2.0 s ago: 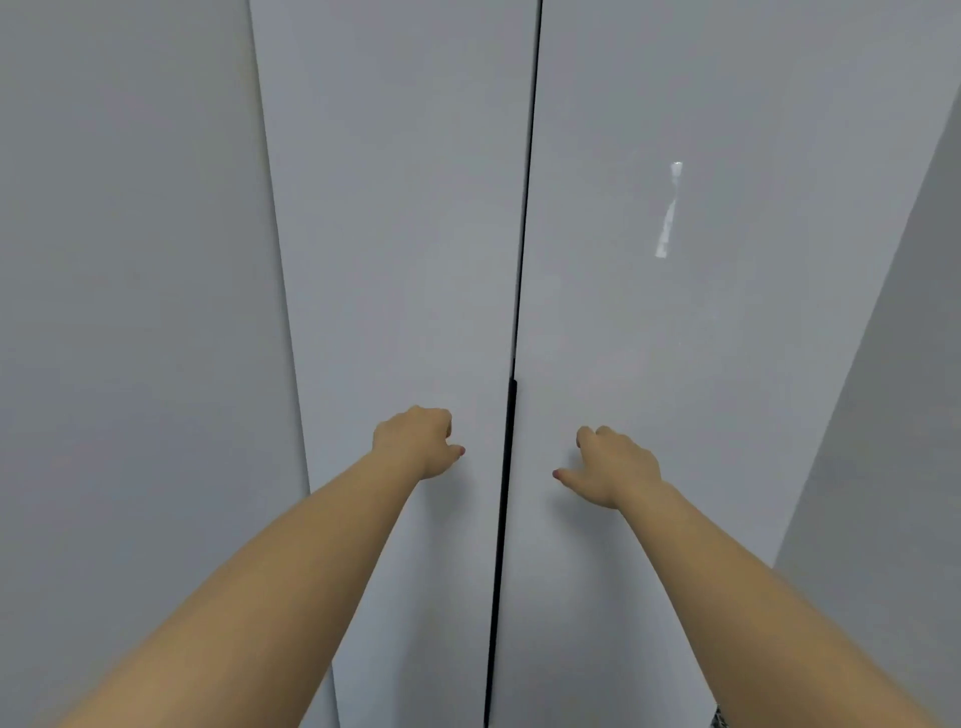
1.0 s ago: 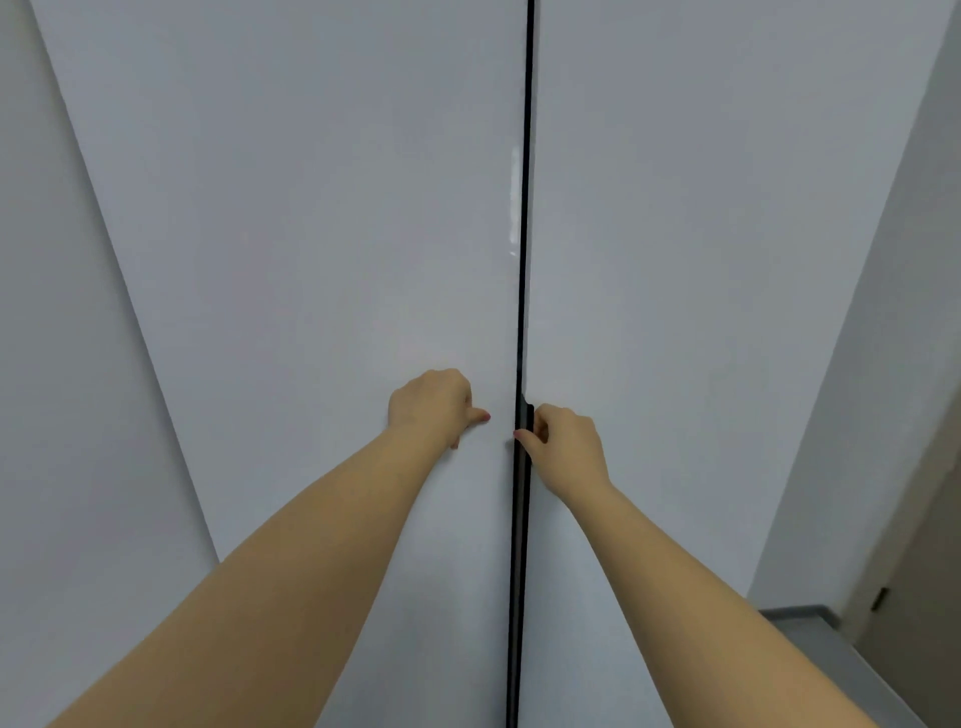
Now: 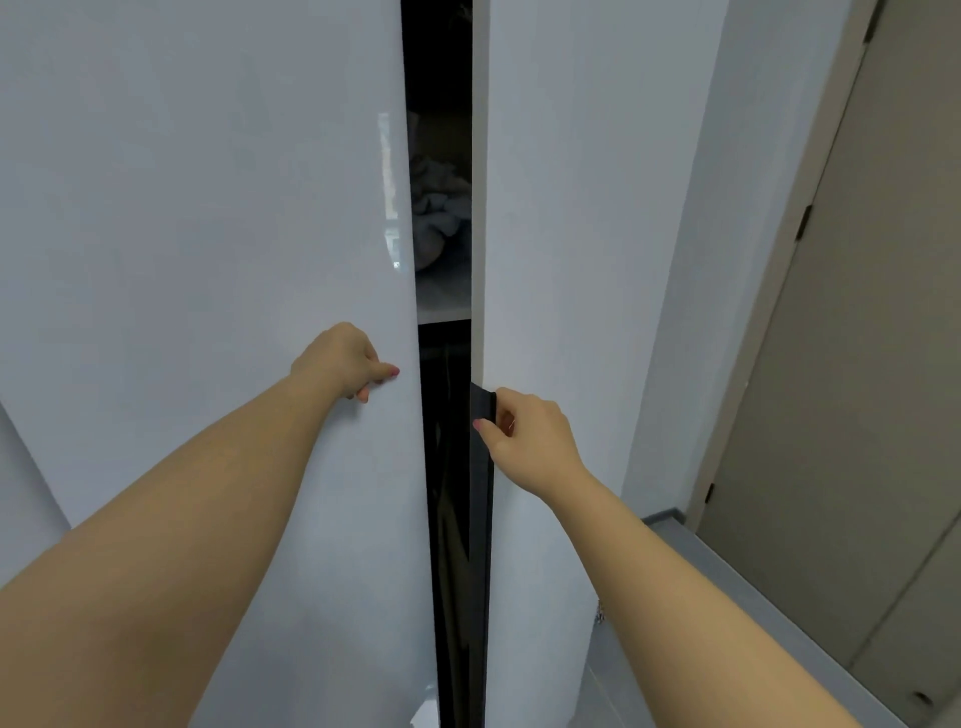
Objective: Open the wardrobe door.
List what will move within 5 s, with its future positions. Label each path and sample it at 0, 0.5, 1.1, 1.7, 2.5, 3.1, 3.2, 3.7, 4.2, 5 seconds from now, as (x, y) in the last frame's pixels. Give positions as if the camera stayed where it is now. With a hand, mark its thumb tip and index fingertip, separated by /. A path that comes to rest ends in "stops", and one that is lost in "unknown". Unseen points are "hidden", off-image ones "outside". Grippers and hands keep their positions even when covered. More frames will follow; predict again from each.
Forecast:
white wardrobe door with black handle: (568, 360) (581, 368) (626, 381) (696, 387) (742, 353) (624, 479) stops
plain white wardrobe door: (225, 345) (225, 345) (225, 345) (225, 345) (225, 345) (225, 345) (225, 345) (241, 347) (249, 367) (220, 379)
left hand: (395, 368)/(373, 387) (512, 556)/(505, 505) (798, 568)/(720, 528) (925, 544)/(871, 531) (802, 523)/(759, 495) (451, 465)/(431, 459) (425, 457)/(405, 452) (407, 426)/(383, 423) (441, 428)/(392, 427) (433, 467)/(287, 428)
right hand: (480, 418)/(498, 433) (517, 433)/(531, 449) (760, 500)/(759, 505) (927, 476)/(932, 484) outside (507, 375)/(518, 351) (469, 357)/(484, 329) (396, 262)/(399, 245) (393, 275)/(428, 280) (333, 328)/(378, 332)

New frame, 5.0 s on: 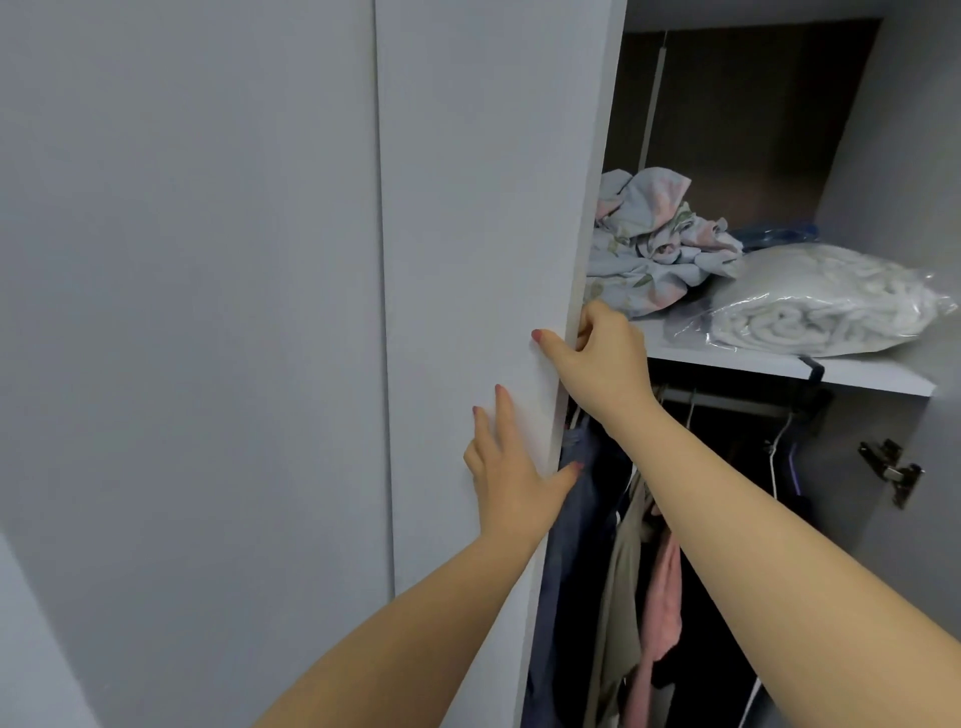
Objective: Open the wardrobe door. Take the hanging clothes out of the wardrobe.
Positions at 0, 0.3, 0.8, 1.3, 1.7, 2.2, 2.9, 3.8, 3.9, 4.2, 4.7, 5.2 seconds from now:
plain white wardrobe door: (478, 353) (446, 361) (384, 373) (318, 381) (319, 388) (383, 390) stops
rust-orange pants on blue hanger: hidden hidden (540, 481) (540, 481) (540, 481) (540, 481) (540, 481) (540, 481) (543, 480) (548, 478) (544, 470) (561, 474)
denim jacket on pale pink hanger: (563, 555) (563, 555) (563, 555) (563, 555) (563, 555) (563, 555) (563, 555) (561, 517) (559, 519) (561, 520) (563, 511) (590, 518)
left hand: (581, 452)/(497, 385) (499, 491)/(439, 396) (360, 505)/(336, 424) (240, 517)/(246, 474) (226, 546)/(234, 529) (324, 526)/(318, 491) (527, 463)/(531, 471) (558, 432)/(563, 441) (556, 430)/(563, 440) (563, 432)/(571, 442) (563, 423)/(569, 429) (575, 413)/(581, 421)
right hand: (537, 329)/(565, 339) (460, 337)/(469, 315) (279, 284)/(343, 212) (166, 269)/(246, 211) (146, 272)/(219, 215) (405, 438)/(397, 422) (602, 470)/(597, 477) (579, 436)/(580, 438) (577, 431)/(583, 428) (574, 432)/(577, 436) (580, 419)/(578, 431) (598, 417)/(597, 430)

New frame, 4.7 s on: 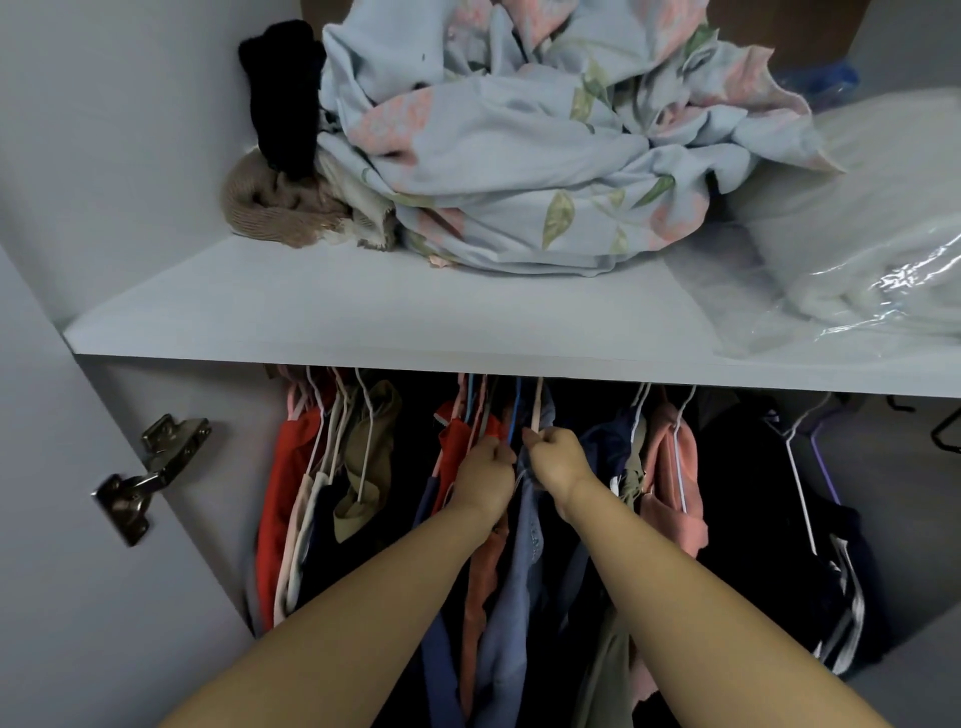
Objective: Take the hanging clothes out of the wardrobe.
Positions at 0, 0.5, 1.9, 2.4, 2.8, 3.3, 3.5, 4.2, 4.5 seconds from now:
rust-orange pants on blue hanger: (482, 585) (520, 625) outside hidden hidden hidden hidden hidden hidden
denim jacket on pale pink hanger: (517, 600) (646, 709) outside hidden hidden hidden hidden hidden hidden
left hand: (499, 450)/(511, 463) (519, 442)/(533, 459) outside unknown
right hand: (523, 431)/(524, 457) (555, 433)/(558, 463) outside unknown

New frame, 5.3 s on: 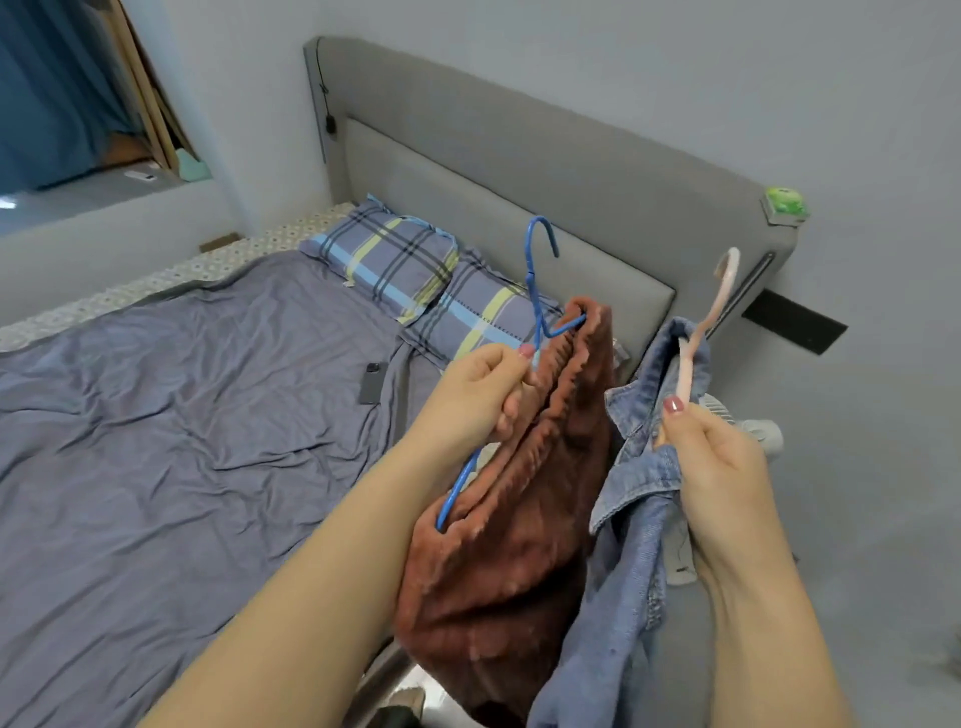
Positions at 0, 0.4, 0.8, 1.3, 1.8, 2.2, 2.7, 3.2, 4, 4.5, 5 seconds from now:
rust-orange pants on blue hanger: (510, 548) (378, 423) (331, 406) (369, 476) (390, 583) outside outside (109, 535) (149, 494) (125, 547) outside
denim jacket on pale pink hanger: (623, 570) (532, 486) (480, 473) (472, 495) (496, 583) (375, 678) (251, 686) (361, 466) (319, 449) stops
left hand: (527, 346)/(530, 384) (420, 250)/(420, 280) (373, 253)/(370, 280) (462, 328)/(453, 356) (385, 424)/(386, 460) (151, 529)/(153, 579) outside (36, 411)/(44, 437) (55, 461)/(73, 476) (9, 512)/(24, 530) outside
right hand: (669, 395)/(686, 458) (584, 327)/(587, 374) (522, 312)/(519, 353) (485, 338)/(486, 379) (517, 419)/(535, 476) (312, 493)/(327, 577) (255, 477)/(246, 558) (369, 274)/(356, 309) (280, 291)/(288, 302) (296, 378)/(298, 395) (105, 480)/(107, 493)

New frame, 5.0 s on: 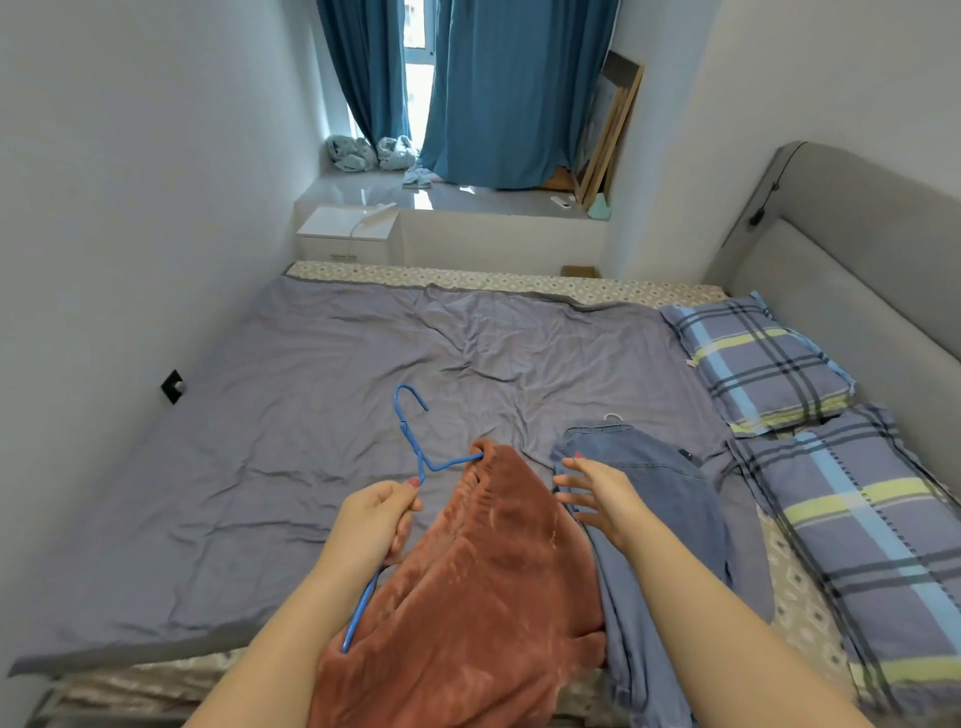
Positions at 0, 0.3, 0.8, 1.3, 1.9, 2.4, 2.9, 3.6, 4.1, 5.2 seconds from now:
rust-orange pants on blue hanger: (473, 615) (433, 640) (377, 656) (341, 644) (142, 621) outside outside outside (218, 516) (300, 530)
left hand: (415, 480)/(417, 512) (319, 516)/(319, 553) (188, 535)/(184, 582) (19, 547)/(21, 597) outside outside outside outside outside (97, 475)/(105, 480)
right hand: (572, 460)/(560, 467) (500, 507)/(495, 513) (349, 475)/(325, 470) (249, 441)/(289, 472) outside outside outside outside (138, 354)/(196, 372) (309, 404)/(315, 410)

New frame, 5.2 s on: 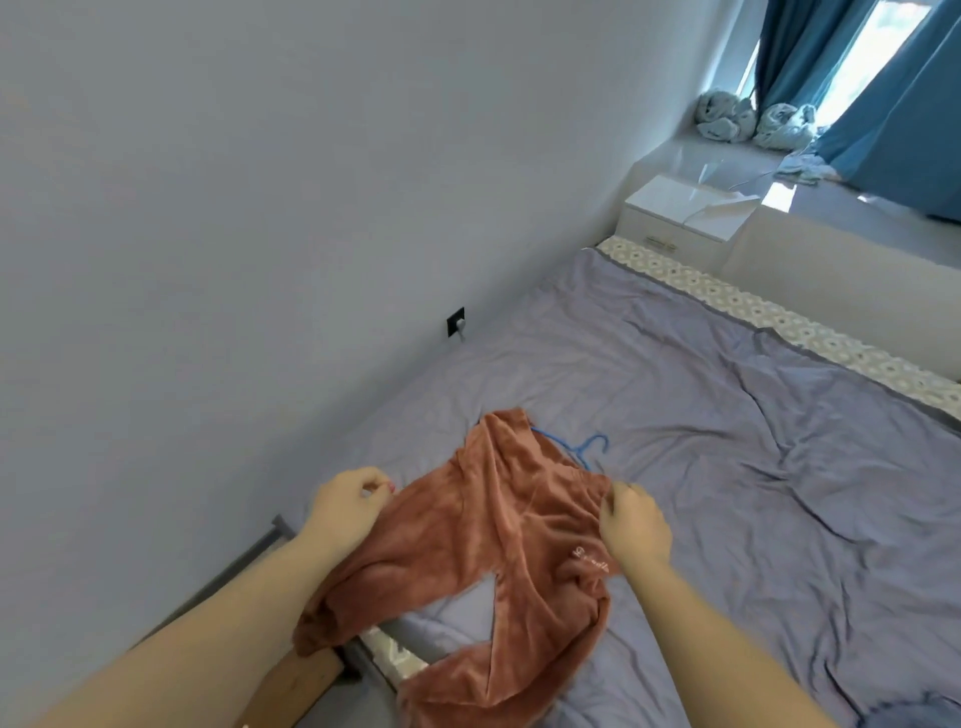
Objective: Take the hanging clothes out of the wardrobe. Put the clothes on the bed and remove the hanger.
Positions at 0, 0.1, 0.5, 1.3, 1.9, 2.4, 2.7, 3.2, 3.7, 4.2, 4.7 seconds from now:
left hand: (389, 488)/(393, 502) (358, 515)/(364, 531) outside unknown
right hand: (613, 501)/(614, 509) (600, 511)/(602, 518) (392, 665)/(405, 672) unknown

